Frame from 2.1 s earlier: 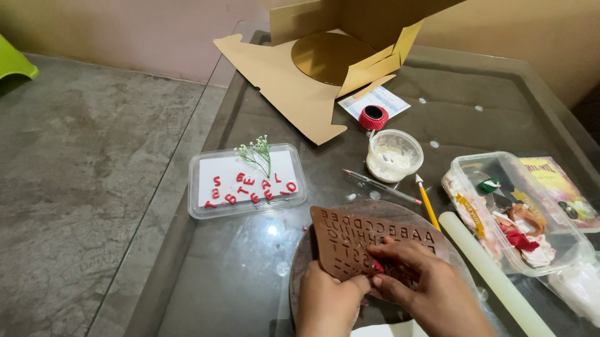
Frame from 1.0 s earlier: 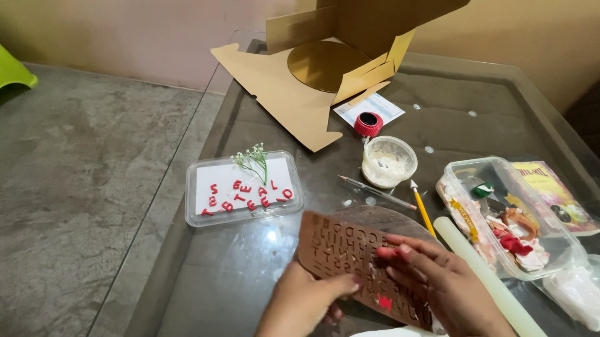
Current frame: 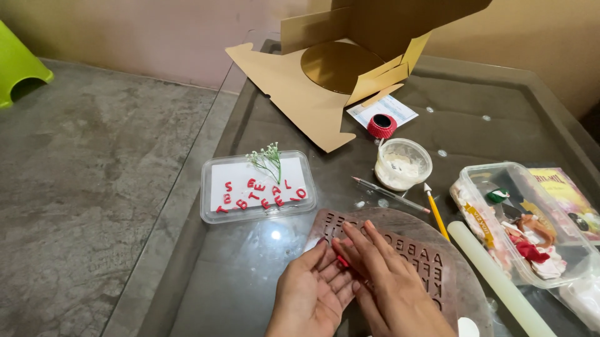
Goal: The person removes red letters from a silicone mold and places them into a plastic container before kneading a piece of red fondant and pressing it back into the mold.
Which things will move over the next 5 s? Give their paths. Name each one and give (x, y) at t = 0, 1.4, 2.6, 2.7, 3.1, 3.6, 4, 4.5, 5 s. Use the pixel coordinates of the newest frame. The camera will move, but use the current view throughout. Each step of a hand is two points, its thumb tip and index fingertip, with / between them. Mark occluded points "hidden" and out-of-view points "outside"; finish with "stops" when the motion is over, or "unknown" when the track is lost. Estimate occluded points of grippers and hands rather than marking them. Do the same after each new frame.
red fondant letter R: (342, 261) (353, 244) (349, 250) (348, 250) (339, 210) (284, 181) (257, 167) (222, 172) (221, 179)
left hand: (319, 241)/(339, 245) (341, 244)/(354, 230) (322, 226)/(347, 218) (319, 224)/(346, 218) (268, 189)/(290, 172) (222, 184)/(239, 163) (193, 179)/(222, 149) (134, 183)/(165, 148) (143, 182)/(170, 151)
right hand: (360, 283)/(352, 227) (366, 263)/(365, 253) (363, 265)/(365, 248) (365, 262)/(367, 246) (357, 220)/(357, 211) (301, 185)/(305, 181) (271, 169)/(278, 167) (235, 173)/(240, 168) (237, 186)/(236, 181)

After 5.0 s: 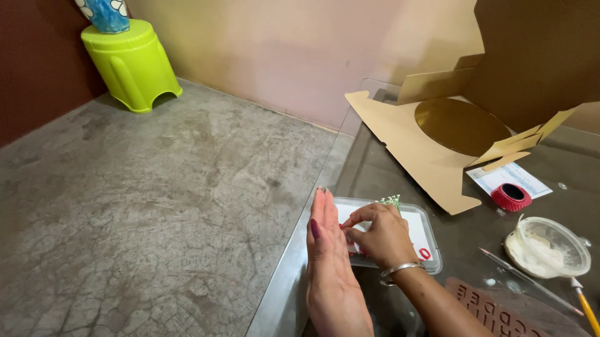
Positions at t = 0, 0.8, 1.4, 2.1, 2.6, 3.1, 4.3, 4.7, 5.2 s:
brown silicone alphabet mold: (497, 316) (497, 316) outside outside outside (509, 329) outside (504, 336) (500, 335)
left hand: (310, 230)/(319, 196) (409, 264)/(407, 251) outside/(413, 307) outside/(488, 293) outside outside outside outside outside
right hand: (349, 234)/(347, 228) (492, 274)/(493, 271) outside outside outside outside outside outside outside

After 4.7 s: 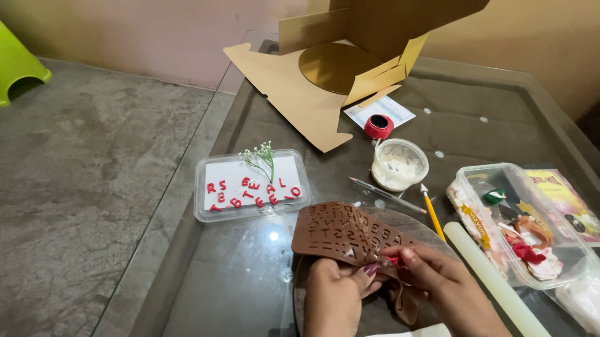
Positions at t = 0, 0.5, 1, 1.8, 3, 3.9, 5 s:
brown silicone alphabet mold: (358, 240) (355, 240) (355, 241) (353, 242) (351, 251) (356, 249) (356, 249)
red fondant letter W: (394, 261) (390, 261) (392, 258) (389, 265) (389, 254) (381, 256) (387, 259)
left hand: (368, 265)/(367, 259) (373, 271)/(372, 255) (370, 271)/(370, 258) (360, 270)/(359, 256) (342, 269)/(342, 258) (346, 251)/(361, 260) (382, 262)/(391, 254)
right hand: (409, 254)/(393, 256) (401, 259)/(391, 260) (405, 257)/(391, 260) (395, 269)/(389, 265) (394, 262)/(391, 254) (396, 257)/(392, 242) (497, 247)/(521, 242)

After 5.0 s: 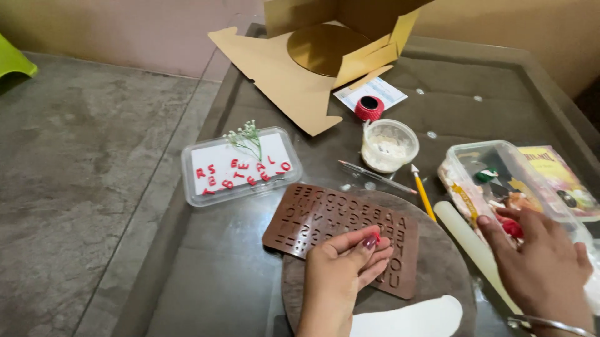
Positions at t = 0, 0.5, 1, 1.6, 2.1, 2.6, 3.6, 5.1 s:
lump of red fondant: (511, 227) (509, 224) (412, 222) (386, 254) (408, 239) (360, 241) (357, 239) (353, 246)
left hand: (368, 240)/(378, 232) (382, 246)/(385, 236) (366, 241)/(373, 232) (372, 245)/(388, 243) (375, 238)/(375, 234) (357, 232)/(361, 229) (350, 229)/(353, 219) (362, 231)/(368, 239)
right hand: (484, 222)/(508, 216) (487, 223)/(502, 230) (422, 230)/(420, 220) (384, 271)/(379, 233) (412, 245)/(402, 242) (374, 258)/(368, 250) (383, 245)/(377, 250) (375, 270)/(353, 224)

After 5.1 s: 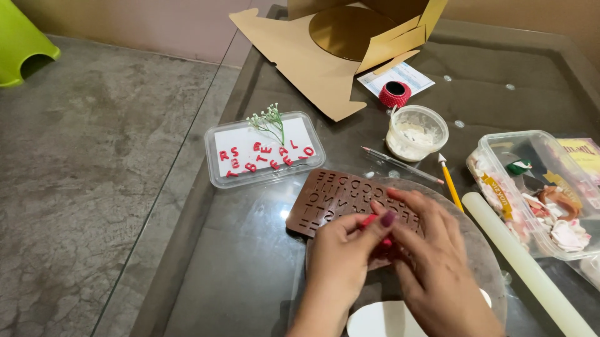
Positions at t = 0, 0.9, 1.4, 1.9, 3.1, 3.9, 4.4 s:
lump of red fondant: (378, 231) (385, 225) (426, 206) (361, 228) hidden (322, 252) (412, 226)
left hand: (385, 217)/(390, 226) (378, 215)/(391, 226) (365, 205)/(377, 222) (349, 202)/(369, 226) (328, 196)/(374, 185) (281, 183)/(322, 178) (410, 227)/(402, 188)
right hand: (397, 258)/(376, 209) (395, 250)/(384, 208) (442, 221)/(432, 197) (433, 226)/(432, 224) (371, 285)/(360, 191) (326, 265)/(330, 206) (426, 218)/(406, 204)

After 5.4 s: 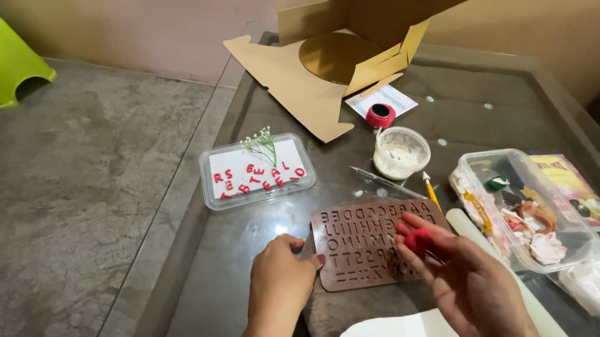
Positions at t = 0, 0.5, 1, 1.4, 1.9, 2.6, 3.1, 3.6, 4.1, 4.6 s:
brown silicone alphabet mold: (375, 243) (352, 227) stops
lump of red fondant: (419, 241) (406, 241) (316, 135) (249, 77) (243, 99) (279, 108) (321, 113) (338, 136) (349, 151) (344, 168)
round plastic tub of white powder: (400, 154) (400, 154) (400, 154) (400, 154) (400, 154) (400, 154) (400, 154) (391, 155) (347, 171) (345, 174)
left hand: (321, 256)/(296, 245) (269, 177)/(290, 165) (149, 152)/(192, 121) (151, 151)/(192, 126) (137, 147)/(183, 119) (174, 149)/(207, 125) (191, 153)/(219, 128) (200, 155)/(229, 131) (205, 154)/(230, 132) (213, 153)/(234, 133)
right hand: (440, 237)/(410, 221) (418, 243)/(400, 226) (320, 124)/(300, 122) (251, 77)/(227, 59) (240, 100)/(228, 97) (277, 95)/(262, 110) (330, 107)/(318, 101) (387, 155)/(386, 161) (345, 164)/(350, 151) (343, 175)/(345, 172)

